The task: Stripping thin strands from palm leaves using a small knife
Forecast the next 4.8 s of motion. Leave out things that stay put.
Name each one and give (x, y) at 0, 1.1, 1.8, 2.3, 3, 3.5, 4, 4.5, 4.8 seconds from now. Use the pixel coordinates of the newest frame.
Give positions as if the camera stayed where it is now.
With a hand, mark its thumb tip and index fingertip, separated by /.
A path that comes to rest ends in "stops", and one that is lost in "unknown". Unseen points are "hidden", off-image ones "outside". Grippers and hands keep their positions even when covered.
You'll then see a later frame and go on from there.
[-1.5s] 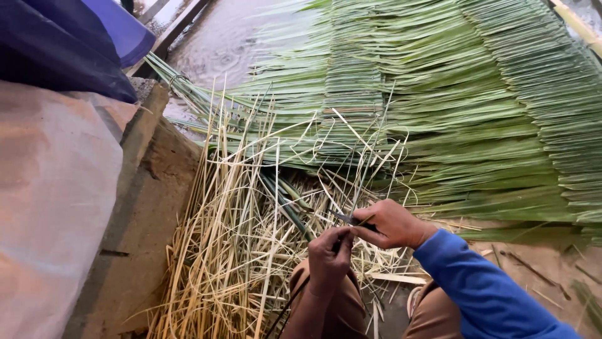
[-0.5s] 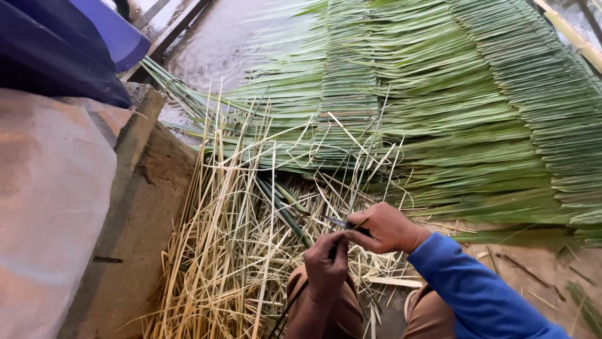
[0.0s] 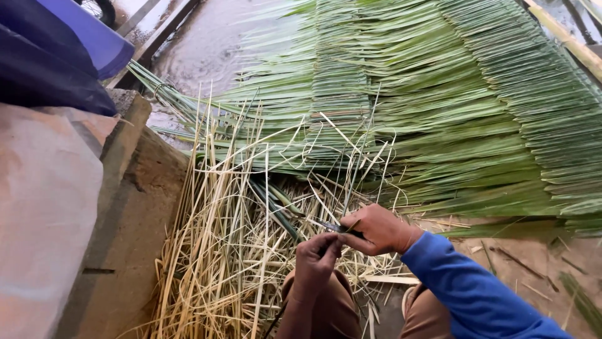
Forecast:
small knife: (339, 229) (338, 223) (381, 250) hidden hidden hidden hidden hidden hidden
thin dark green palm strip: (324, 250) (321, 247) (323, 251) (354, 223) (351, 223) (350, 221) (347, 215) stops
left hand: (341, 243)/(344, 239) (336, 238)/(338, 231) (326, 212)/(330, 196) (355, 200)/(360, 186) (347, 197)/(352, 187) (354, 191)/(361, 187) (343, 160)/(346, 187) (320, 162)/(332, 186) (325, 161)/(338, 187)
right hand: (341, 239)/(355, 233) (338, 230)/(351, 231) (367, 224)/(371, 217) (367, 180)/(368, 171) (364, 195)/(365, 188) (375, 195)/(376, 190) (363, 200)/(363, 195) (374, 194)/(372, 193) (366, 193)/(365, 189)

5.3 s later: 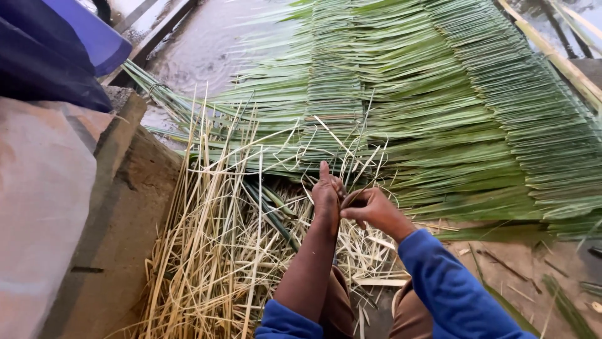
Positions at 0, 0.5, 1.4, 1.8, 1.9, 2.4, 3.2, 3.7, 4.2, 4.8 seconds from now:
thin dark green palm strip: (339, 213) (336, 216) (346, 206) (341, 212) (338, 215) (354, 206) (341, 208) (355, 203) (345, 208) (351, 206)
left hand: (317, 163)/(331, 190) (310, 164)/(325, 188) (336, 167)/(346, 185) (320, 166)/(332, 183) (315, 167)/(328, 182) (349, 166)/(362, 187) (325, 164)/(335, 178) (348, 165)/(359, 186) (332, 165)/(343, 183) (357, 165)/(360, 183)
right hand: (341, 217)/(344, 209) (338, 228)/(340, 221) (347, 207)/(351, 201) (341, 222)/(344, 217) (340, 227)/(342, 221) (356, 207)/(359, 203) (345, 224)/(347, 218) (358, 204)/(361, 200) (347, 213)/(351, 208) (352, 213)/(355, 208)

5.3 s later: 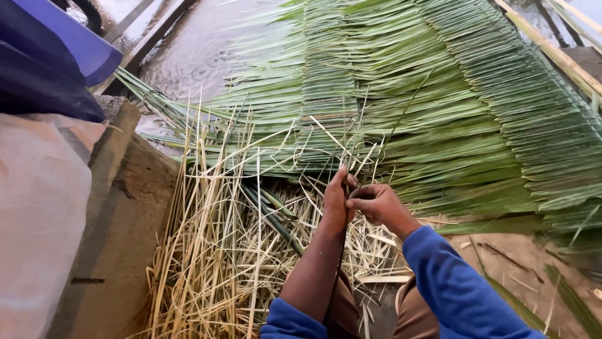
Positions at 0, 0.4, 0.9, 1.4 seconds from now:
left hand: (341, 167)/(347, 181) (322, 165)/(332, 178) (349, 165)/(358, 183) (337, 169)/(346, 181)
right hand: (350, 204)/(353, 199) (341, 224)/(344, 219) (354, 202)/(358, 198) (351, 205)/(353, 203)

